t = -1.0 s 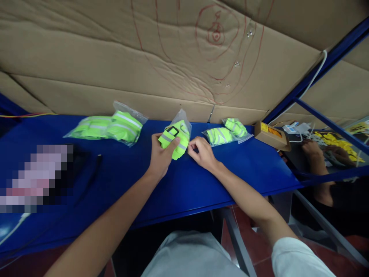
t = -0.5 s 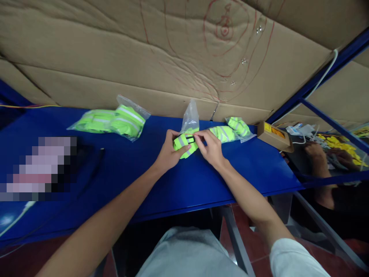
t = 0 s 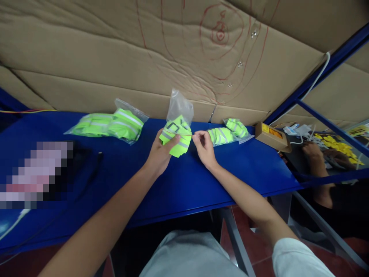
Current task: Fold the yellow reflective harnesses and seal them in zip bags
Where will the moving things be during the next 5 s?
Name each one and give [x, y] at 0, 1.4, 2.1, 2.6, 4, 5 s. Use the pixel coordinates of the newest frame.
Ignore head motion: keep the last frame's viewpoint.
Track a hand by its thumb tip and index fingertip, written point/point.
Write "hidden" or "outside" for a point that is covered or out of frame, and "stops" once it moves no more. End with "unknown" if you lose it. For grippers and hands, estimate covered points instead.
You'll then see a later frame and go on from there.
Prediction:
yellow reflective harness in clear zip bag: [177, 132] [179, 131] [176, 130] [169, 132] [178, 166] [173, 167]
left hand: [183, 136]/[175, 131] [177, 134]/[172, 131] [183, 136]/[183, 132] [188, 138]/[189, 137] [179, 141]/[185, 147] [176, 137]/[181, 142]
right hand: [194, 136]/[194, 135] [184, 141]/[176, 140] [185, 140]/[189, 141] [192, 133]/[184, 137] [196, 147]/[196, 149] [191, 150]/[193, 150]

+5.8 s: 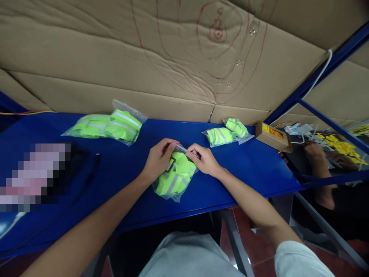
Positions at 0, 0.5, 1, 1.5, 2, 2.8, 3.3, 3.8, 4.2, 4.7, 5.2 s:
yellow reflective harness in clear zip bag: [175, 174] [174, 182] [174, 179] [175, 180] [175, 186] [170, 191] [168, 195] [168, 192] [167, 186] [171, 183] [174, 179]
left hand: [176, 143]/[179, 145] [187, 155]/[183, 155] [182, 149]/[182, 152] [184, 149]/[183, 150] [183, 152]/[182, 154] [188, 164]/[187, 164] [189, 165]/[188, 168] [188, 164]/[188, 166] [185, 154]/[182, 157] [184, 150]/[184, 154] [182, 149]/[184, 151]
right hand: [185, 154]/[187, 156] [184, 157]/[186, 157] [184, 156]/[187, 156] [185, 153]/[187, 155] [184, 156]/[187, 156] [188, 165]/[188, 167] [185, 170]/[188, 165] [189, 159]/[187, 163] [182, 162]/[188, 162] [181, 162]/[186, 159] [185, 159]/[190, 159]

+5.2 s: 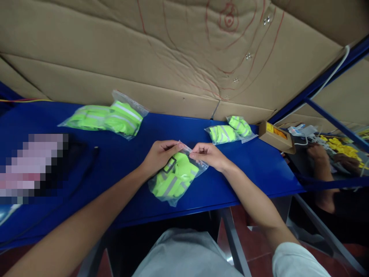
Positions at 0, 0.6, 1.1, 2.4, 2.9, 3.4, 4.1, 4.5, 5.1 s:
yellow reflective harness in clear zip bag: [175, 175] [174, 165] [168, 169] [180, 176] [180, 173] [180, 173] [181, 173] [181, 174] [185, 170]
left hand: [184, 144]/[186, 147] [173, 131]/[178, 133] [176, 139]/[180, 138] [184, 150]/[187, 151] [183, 148]/[184, 151] [183, 148]/[185, 151] [184, 148]/[184, 151] [184, 148]/[184, 150] [180, 142]/[183, 142]
right hand: [188, 156]/[192, 156] [192, 149]/[198, 152] [191, 149]/[194, 153] [189, 152]/[189, 153] [195, 116]/[196, 117] [194, 117]/[196, 116] [191, 120]/[196, 125] [194, 120]/[197, 125] [195, 139]/[192, 143]

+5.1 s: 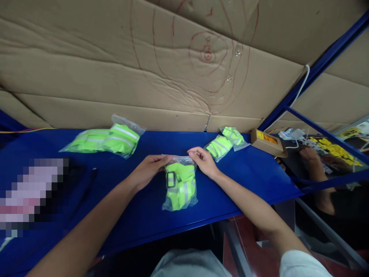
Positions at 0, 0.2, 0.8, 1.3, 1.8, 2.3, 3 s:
yellow reflective harness in clear zip bag: [180, 184] [177, 182] [175, 172] [178, 156] [166, 150] [170, 146] hidden
yellow reflective harness in clear zip bag: [219, 147] [219, 147] [219, 147] [219, 147] [204, 143] [200, 142] [206, 140]
yellow reflective harness in clear zip bag: [123, 138] [123, 138] [123, 138] [123, 138] [123, 138] [119, 137] [165, 144]
left hand: [175, 156]/[178, 157] [173, 155]/[175, 157] [162, 144]/[169, 150] [182, 166]/[179, 153] [167, 147]/[165, 145] [165, 140]/[162, 123] [161, 152]/[161, 132]
right hand: [189, 153]/[187, 156] [188, 157]/[192, 163] [187, 156]/[184, 160] [191, 159]/[188, 151] [206, 146]/[200, 139] [201, 151]/[196, 144] [184, 140]/[182, 138]

